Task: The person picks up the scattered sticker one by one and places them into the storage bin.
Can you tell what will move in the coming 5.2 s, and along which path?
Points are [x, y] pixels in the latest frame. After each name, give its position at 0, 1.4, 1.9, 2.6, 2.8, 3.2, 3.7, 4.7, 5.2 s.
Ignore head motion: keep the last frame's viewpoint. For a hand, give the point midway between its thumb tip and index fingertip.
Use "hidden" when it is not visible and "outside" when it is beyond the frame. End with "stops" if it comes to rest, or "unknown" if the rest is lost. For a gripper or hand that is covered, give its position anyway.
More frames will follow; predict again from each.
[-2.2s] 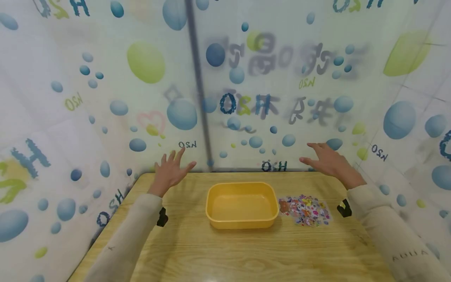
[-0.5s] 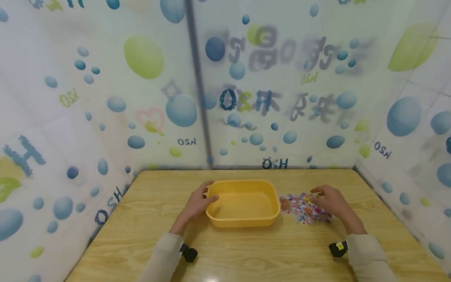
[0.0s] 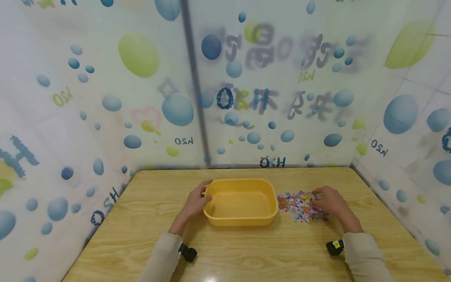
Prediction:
clear sticker sheet with cartoon characters: [302, 204] [302, 204] [302, 204] [302, 204] [303, 203] [303, 201] [303, 196] [303, 188] [302, 185]
right hand: [308, 199] [306, 203] [306, 203] [309, 200] [309, 199] [311, 196] [312, 191] [312, 185] [311, 183]

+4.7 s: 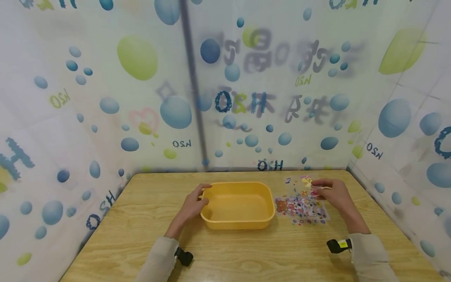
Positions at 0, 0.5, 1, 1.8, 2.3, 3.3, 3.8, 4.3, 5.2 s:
clear sticker sheet with cartoon characters: [301, 190] [300, 188] [296, 183] [289, 184] [286, 184] [276, 187] [269, 189] [261, 193] [248, 194]
right hand: [310, 187] [308, 185] [304, 183] [298, 182] [296, 182] [285, 182] [278, 183] [267, 187] [252, 185]

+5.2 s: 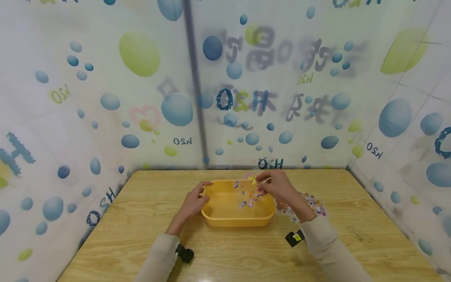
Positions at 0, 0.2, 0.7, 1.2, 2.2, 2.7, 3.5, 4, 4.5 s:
clear sticker sheet with cartoon characters: [249, 192] [245, 192] [238, 194] [236, 198] [234, 203] stops
right hand: [253, 183] [249, 183] [242, 184] [238, 187] [240, 194] [242, 196] [244, 198] [242, 199] [243, 203]

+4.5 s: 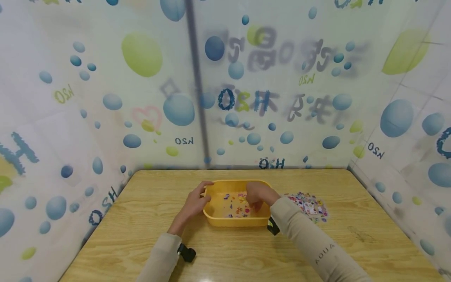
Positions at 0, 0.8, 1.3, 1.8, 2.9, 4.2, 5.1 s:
right hand: [245, 203] [253, 196] [270, 186] [288, 188] [310, 199] [311, 204] [311, 203]

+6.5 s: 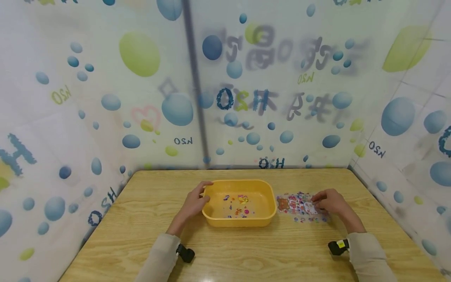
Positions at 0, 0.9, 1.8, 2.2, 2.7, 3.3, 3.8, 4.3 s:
clear sticker sheet with small colorful shapes: [302, 204] [302, 201] [303, 194] [302, 190] [299, 189] [297, 186] [293, 183] [284, 180]
right hand: [312, 204] [313, 197] [313, 192] [312, 189] [309, 188] [306, 185] [302, 180] [293, 176]

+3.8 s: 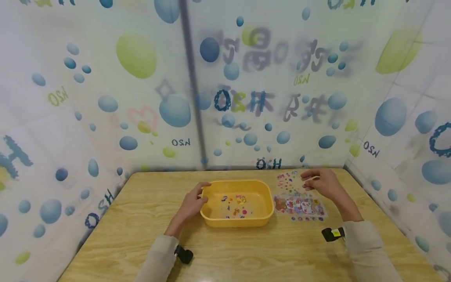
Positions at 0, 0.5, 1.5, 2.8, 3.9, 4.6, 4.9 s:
clear sticker sheet with small colorful shapes: [290, 183] [281, 180] [257, 182] [239, 192] [232, 196] [232, 199] [234, 201]
right hand: [299, 180] [290, 176] [264, 177] [243, 184] [233, 185] [234, 190] [237, 192]

